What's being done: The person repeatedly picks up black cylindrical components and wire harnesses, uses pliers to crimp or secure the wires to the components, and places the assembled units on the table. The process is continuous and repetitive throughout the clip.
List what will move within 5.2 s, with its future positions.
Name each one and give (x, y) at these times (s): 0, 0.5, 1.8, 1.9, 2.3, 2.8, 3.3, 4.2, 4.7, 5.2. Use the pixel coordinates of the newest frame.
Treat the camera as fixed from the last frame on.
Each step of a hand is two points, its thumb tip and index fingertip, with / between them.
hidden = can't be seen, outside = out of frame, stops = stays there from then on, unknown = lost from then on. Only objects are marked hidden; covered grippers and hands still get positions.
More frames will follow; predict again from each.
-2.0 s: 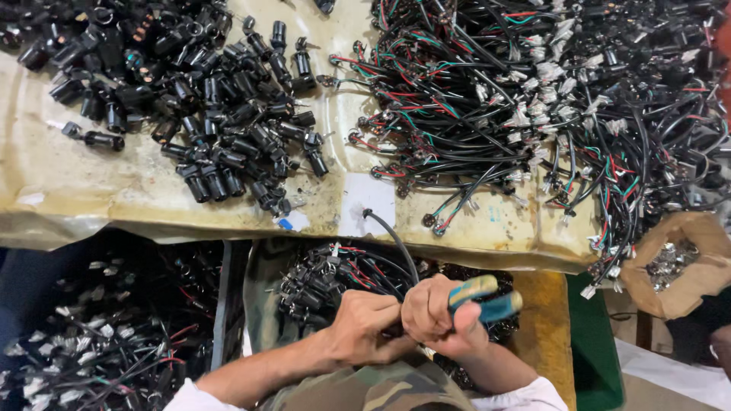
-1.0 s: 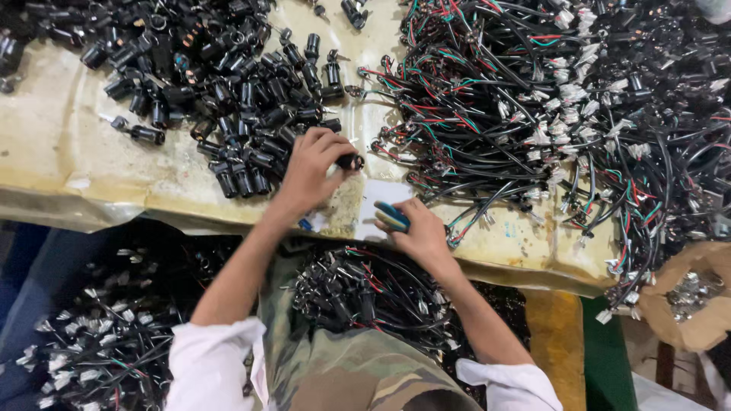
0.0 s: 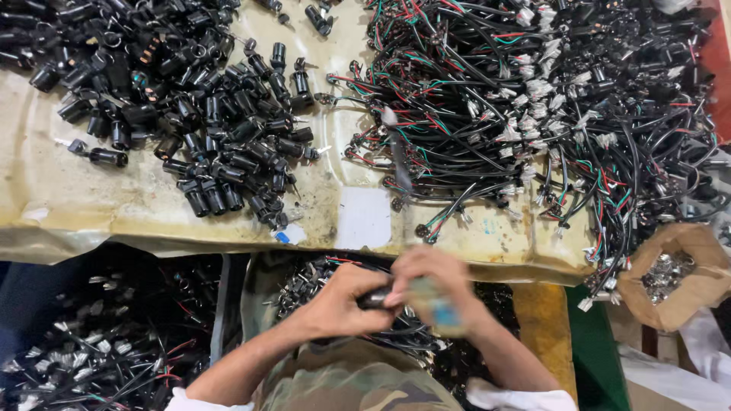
blue-handled pliers: (434, 305) (482, 297) (369, 231) (364, 229) (397, 227) (386, 247) (411, 270) (462, 277) (484, 261) (549, 171)
black cylindrical component: (373, 298) (385, 319) hidden hidden hidden hidden hidden hidden hidden hidden
black wire harness: (402, 177) (377, 245) hidden hidden hidden hidden hidden hidden hidden hidden
black cylindrical component: (295, 150) (295, 150) (286, 164) (296, 171) (333, 233) (347, 263) (366, 281) (385, 323) (367, 316) hidden
black wire harness: hidden hidden (420, 177) (418, 172) (423, 178) (386, 213) (413, 216) (385, 245) (395, 263) hidden
black cylindrical component: hidden hidden hidden hidden (290, 132) (290, 132) (290, 132) (290, 132) (290, 132) (308, 172)
left hand: (389, 311)/(392, 293) (392, 322)/(384, 314) (308, 170)/(296, 150) (319, 182)/(309, 161) (355, 243)/(356, 213) (368, 276)/(367, 258) (385, 303)/(381, 288) (401, 333)/(387, 323) (377, 329)/(367, 319) (319, 147)/(311, 133)
right hand: (410, 293)/(424, 281) (470, 286)/(447, 299) (366, 239)/(373, 216) (374, 243)/(371, 219) (377, 237)/(383, 230) (356, 257)/(372, 248) (381, 286)/(385, 268) (457, 283)/(434, 303) (454, 257)/(451, 258) (518, 162)/(513, 169)

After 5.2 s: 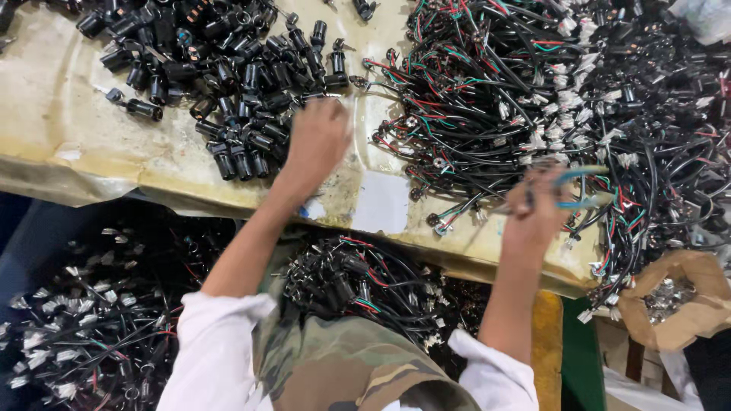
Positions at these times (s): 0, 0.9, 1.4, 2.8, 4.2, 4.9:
blue-handled pliers: (574, 188) (426, 221) (422, 254) (451, 208) (393, 228) (423, 264)
black cylindrical component: (342, 159) (367, 239) (382, 265) hidden hidden hidden
black wire harness: hidden (444, 184) (414, 209) hidden hidden hidden
black cylindrical component: hidden (307, 165) (307, 165) (306, 155) (371, 250) (388, 266)
black wire harness: hidden hidden hidden hidden (437, 201) (420, 205)
left hand: (346, 137)/(340, 122) (384, 257)/(388, 238) (396, 282)/(388, 264) (318, 165)/(309, 146) (390, 260)/(383, 250) (395, 285)/(398, 264)
right hand: (545, 175)/(539, 182) (404, 227)/(415, 212) (388, 257)/(406, 249) (410, 198)/(420, 191) (391, 238)/(396, 223) (398, 263)/(413, 255)

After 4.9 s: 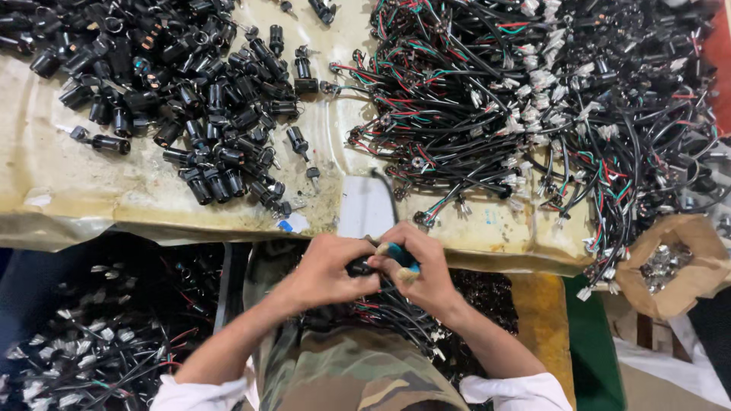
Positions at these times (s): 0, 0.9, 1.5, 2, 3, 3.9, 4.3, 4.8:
blue-handled pliers: (399, 259) (437, 144) (362, 217) (377, 221) (371, 245) (373, 263) (393, 243) (394, 268)
black cylindrical component: (297, 140) (297, 140) (325, 172) (331, 226) (330, 231) (334, 239) (330, 227) (355, 268)
black wire harness: hidden hidden (420, 157) (421, 166) (392, 198) (427, 212) (408, 211) (437, 189)
left hand: (375, 283)/(377, 261) (336, 336)/(369, 302) (329, 183)/(317, 159) (353, 235)/(345, 207) (326, 213)/(335, 223) (326, 224)/(338, 229) (327, 231)/(339, 217) (371, 289)/(374, 268)
right hand: (373, 261)/(387, 251) (423, 146)/(443, 143) (364, 228)/(368, 199) (363, 228)/(372, 216) (343, 246)/(355, 243) (359, 251)/(364, 252) (364, 251)/(368, 243) (384, 274)/(373, 263)

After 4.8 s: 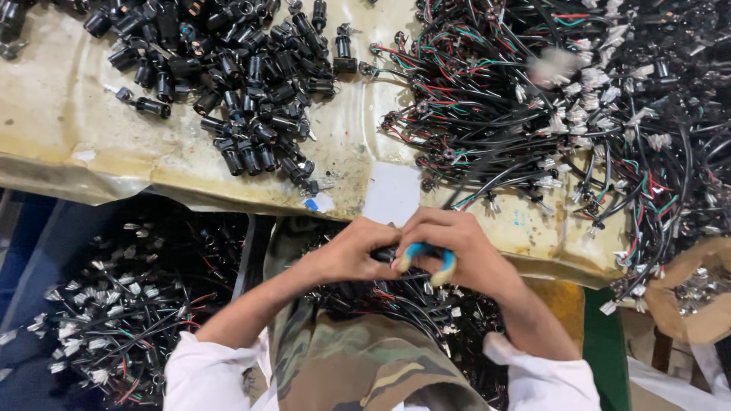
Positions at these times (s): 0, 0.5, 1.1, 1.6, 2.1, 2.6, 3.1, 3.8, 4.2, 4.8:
blue-handled pliers: (426, 258) (420, 237) (500, 303) (474, 149) (454, 160) (391, 209) (462, 224) (512, 280) (503, 254) (555, 152)
black cylindrical component: (385, 253) (378, 248) (410, 301) hidden hidden hidden hidden hidden hidden hidden
black wire harness: (480, 183) (418, 184) (439, 228) (426, 301) hidden hidden hidden hidden hidden hidden
black cylindrical component: hidden hidden hidden hidden (303, 142) (369, 179) (385, 219) (416, 303) (416, 307) hidden
black wire harness: hidden hidden hidden hidden (515, 92) (448, 148) (462, 160) (431, 229) (433, 228) hidden
left hand: (398, 277)/(404, 256) (395, 267)/(386, 251) (426, 311)/(416, 294) (366, 328)/(389, 287) (295, 167)/(312, 147) (374, 194)/(370, 166) (404, 245)/(403, 224) (422, 318)/(425, 293) (431, 317)/(416, 302) (353, 290)/(378, 265)
right hand: (415, 263)/(405, 250) (388, 239)/(395, 235) (496, 320)/(462, 310) (456, 153)/(466, 136) (437, 173)/(438, 157) (388, 218)/(398, 201) (431, 217)/(440, 209) (540, 317)/(485, 299) (509, 252)/(476, 277) (523, 134)/(534, 131)

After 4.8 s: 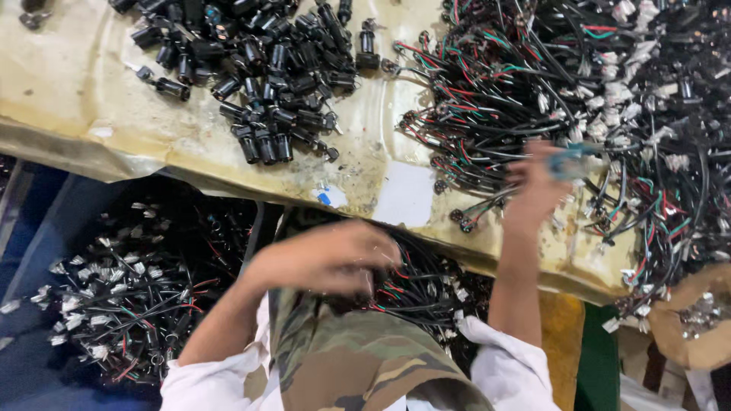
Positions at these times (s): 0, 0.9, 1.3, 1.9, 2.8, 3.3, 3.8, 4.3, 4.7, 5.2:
blue-handled pliers: (570, 163) (404, 201) (449, 237) (458, 259) (525, 271) (465, 151) (404, 195) (407, 205) (541, 260) (485, 263)
black cylindrical component: (306, 138) (375, 181) (383, 211) (397, 258) (423, 303) hidden hidden hidden hidden hidden
black wire harness: hidden (448, 135) (451, 171) (449, 173) (438, 229) hidden hidden hidden hidden hidden
black cylindrical component: hidden (322, 110) (322, 110) (322, 110) (322, 110) (322, 110) (327, 118) (379, 193) (406, 219) (408, 251)
black wire harness: hidden hidden hidden hidden hidden hidden (467, 129) (450, 149) (489, 167) (415, 196)
left hand: (358, 289)/(385, 266) (377, 196)/(383, 171) (372, 206)/(389, 209) (408, 277)/(411, 260) (435, 315)/(425, 298) (365, 312)/(402, 269) (331, 136)/(326, 114) (392, 208)/(394, 183) (411, 235)/(422, 216) (421, 263)/(422, 248)
right hand: (538, 144)/(550, 141) (400, 205)/(408, 195) (414, 234)/(429, 227) (423, 259)/(437, 245) (535, 278)/(490, 294) (464, 143)/(473, 143) (413, 210)/(413, 192) (404, 216)/(411, 201) (474, 237)/(484, 228) (447, 241)/(452, 246)

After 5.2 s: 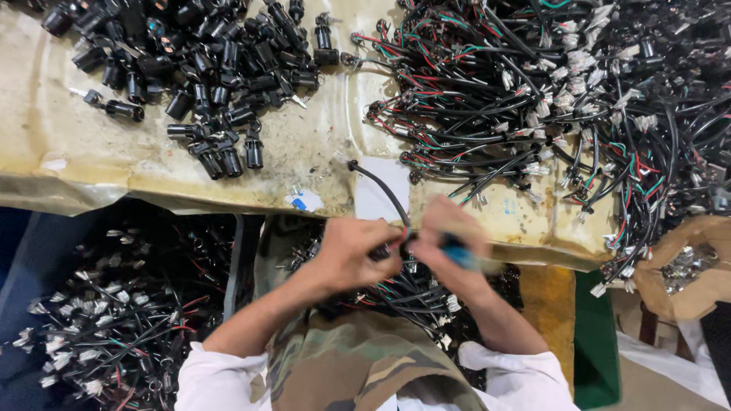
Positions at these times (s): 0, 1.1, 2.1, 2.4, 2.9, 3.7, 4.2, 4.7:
blue-handled pliers: (459, 252) (571, 161) (464, 242) (413, 232) (430, 254) (476, 279) (461, 126) (384, 193)
black cylindrical component: hidden (305, 83) (379, 235) (371, 239) (389, 259) (398, 289) hidden hidden
black wire harness: hidden hidden (437, 157) (396, 178) (418, 183) (427, 212) hidden hidden
left hand: (400, 258)/(399, 243) (305, 94)/(306, 80) (391, 253)/(391, 235) (390, 262)/(391, 241) (400, 280)/(394, 259) (419, 297)/(401, 282) (343, 279)/(370, 254) (333, 77)/(326, 51)
right hand: (420, 235)/(426, 238) (544, 144)/(544, 138) (408, 238)/(417, 220) (373, 239)/(385, 227) (398, 272)/(406, 250) (472, 291)/(444, 288) (446, 126)/(456, 126) (391, 204)/(390, 178)

